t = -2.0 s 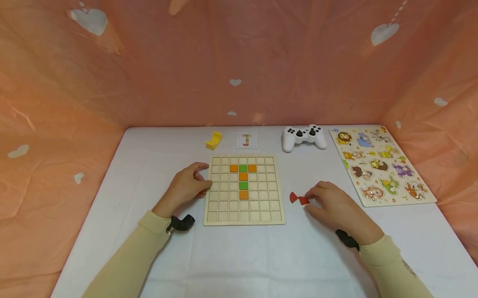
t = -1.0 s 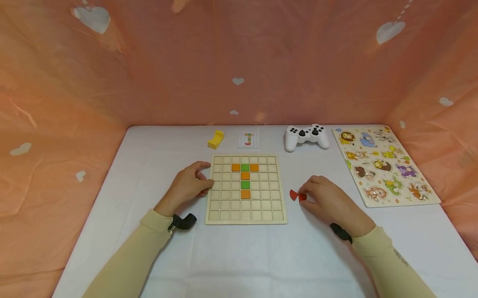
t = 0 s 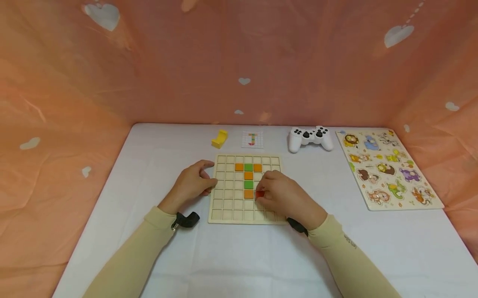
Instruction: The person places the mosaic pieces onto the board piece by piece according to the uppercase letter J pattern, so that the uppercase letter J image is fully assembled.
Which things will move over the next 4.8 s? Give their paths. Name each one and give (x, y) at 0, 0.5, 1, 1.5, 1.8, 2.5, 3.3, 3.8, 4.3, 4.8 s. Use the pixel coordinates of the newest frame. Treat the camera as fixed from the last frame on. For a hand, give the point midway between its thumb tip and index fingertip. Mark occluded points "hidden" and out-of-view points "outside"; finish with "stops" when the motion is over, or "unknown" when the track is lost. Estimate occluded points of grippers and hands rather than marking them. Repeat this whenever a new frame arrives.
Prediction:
red quarter-circle tile: (261, 194) (250, 201) stops
red quarter-circle tile: hidden (296, 195) (296, 195) (296, 195) (297, 196) (297, 196) (296, 195) (296, 195) (285, 190) (248, 194)
right hand: (256, 199) (246, 205) (245, 206) (248, 204) (253, 199) (292, 201) (296, 200) (297, 198) (284, 194) (248, 198)

